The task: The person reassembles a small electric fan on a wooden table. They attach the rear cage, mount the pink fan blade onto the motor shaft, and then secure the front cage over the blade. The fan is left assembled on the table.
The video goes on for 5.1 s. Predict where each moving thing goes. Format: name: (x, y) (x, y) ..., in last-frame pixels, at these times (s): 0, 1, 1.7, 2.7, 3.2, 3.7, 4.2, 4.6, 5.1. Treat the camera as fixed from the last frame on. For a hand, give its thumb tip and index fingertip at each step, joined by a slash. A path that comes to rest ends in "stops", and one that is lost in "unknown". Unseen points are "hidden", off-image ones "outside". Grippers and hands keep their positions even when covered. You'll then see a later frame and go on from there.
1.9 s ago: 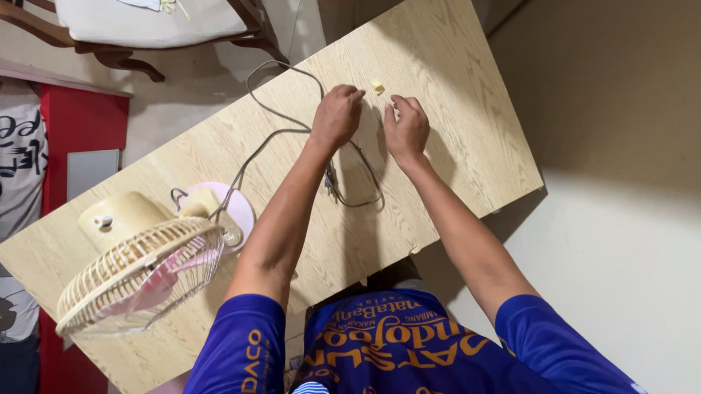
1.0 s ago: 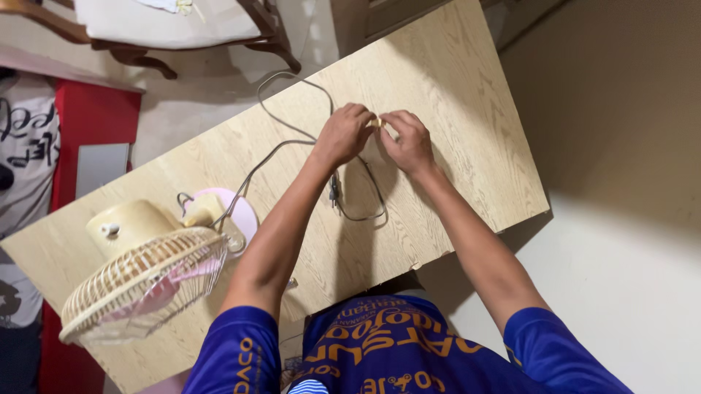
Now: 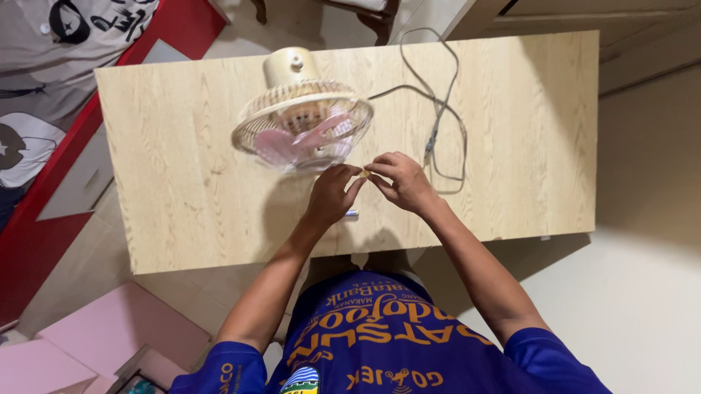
small cream plastic knob: (364, 173) (305, 190) (303, 183) (298, 168) (295, 161) stops
left hand: (364, 181)/(359, 172) (293, 193)/(290, 178) (290, 183)/(286, 168) (291, 181)/(285, 164) (288, 178)/(285, 163) (287, 177)/(282, 158) stops
right hand: (373, 178)/(367, 170) (306, 193)/(310, 188) (299, 183)/(303, 178) (296, 171)/(302, 171) (295, 168)/(301, 166) (293, 163)/(299, 160) (293, 162)/(299, 164) (293, 163)/(301, 168) (296, 161)/(300, 161)

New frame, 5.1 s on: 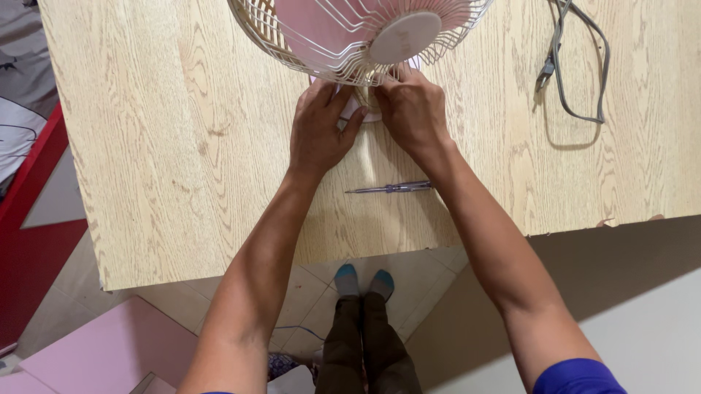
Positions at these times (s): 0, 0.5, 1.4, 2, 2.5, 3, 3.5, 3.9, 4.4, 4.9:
small cream plastic knob: (373, 79) (375, 79) (373, 76) (378, 80) (379, 82) (380, 80) (388, 62) stops
purple-handled screwdriver: (390, 188) (390, 188) (390, 188) (390, 188) (390, 188) (390, 188) (390, 188) (411, 201) (446, 233) (500, 219)
left hand: (365, 110)/(353, 77) (364, 109)/(354, 78) (369, 111)/(355, 75) (364, 117)/(362, 72) (364, 116)/(360, 75) (364, 114)/(361, 75) (384, 187)/(377, 161) (391, 202)/(394, 193) (422, 230)/(423, 221) (460, 216)/(465, 206)
right hand: (373, 87)/(378, 88) (379, 84)/(375, 80) (379, 85)/(384, 90) (381, 87)/(387, 92) (387, 86)/(391, 91) (386, 87)/(385, 79) (420, 181)/(417, 165) (428, 198)/(421, 187) (464, 227)/(458, 215) (516, 212)/(511, 198)

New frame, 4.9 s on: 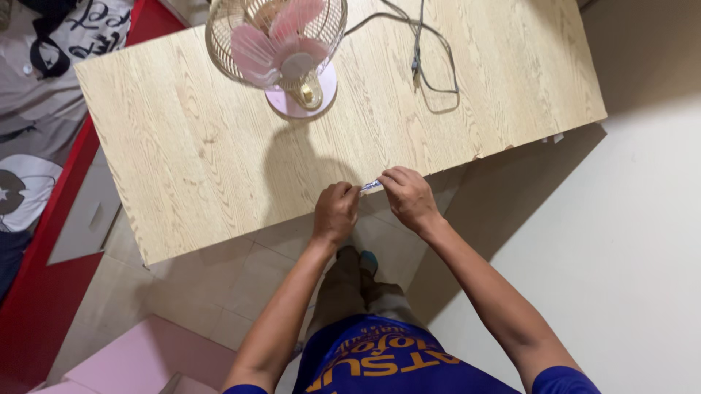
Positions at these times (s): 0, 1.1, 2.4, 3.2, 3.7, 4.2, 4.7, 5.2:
purple-handled screwdriver: (370, 186) (473, 97) (489, 49) stops
cream and pink electric fan: (279, 44) (279, 44) (279, 44) (284, 45) (297, 60) (309, 43) (301, 31) (294, 12)
left hand: (358, 194)/(359, 186) (453, 109)/(454, 107) (396, 109)/(388, 95) (299, 121)/(274, 107) (295, 110)/(283, 101) (302, 105)/(289, 90) (283, 92)/(268, 72) (280, 51)/(213, 17)
right hand: (387, 184)/(382, 176) (485, 104)/(481, 96) (445, 92)/(447, 74) (330, 98)/(329, 71) (326, 110)/(330, 89) (333, 95)/(331, 91) (334, 70)/(328, 49) (326, 30)/outside

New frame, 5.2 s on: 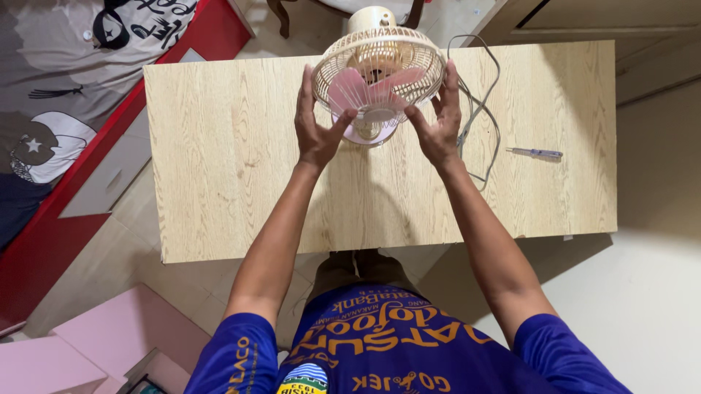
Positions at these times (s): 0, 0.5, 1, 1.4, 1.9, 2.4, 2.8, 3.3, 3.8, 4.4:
cream and pink electric fan: (377, 79) (375, 81) (371, 85) (371, 85) (370, 83) (378, 115) stops
left hand: (357, 113)/(305, 67) (356, 119)/(310, 74) (352, 125)/(306, 77) (353, 123)/(305, 75) (352, 126)/(304, 79) (347, 147)/(302, 106) (326, 253)/(318, 242) (303, 260)/(300, 259) (322, 267)/(333, 285) (260, 284)/(260, 291)
right hand: (405, 110)/(450, 62) (402, 116)/(444, 65) (396, 121)/(441, 73) (396, 119)/(442, 74) (397, 122)/(445, 74) (400, 150)/(439, 108) (410, 250)/(412, 247) (422, 242)/(423, 249) (424, 273)/(431, 281) (511, 262)/(516, 282)

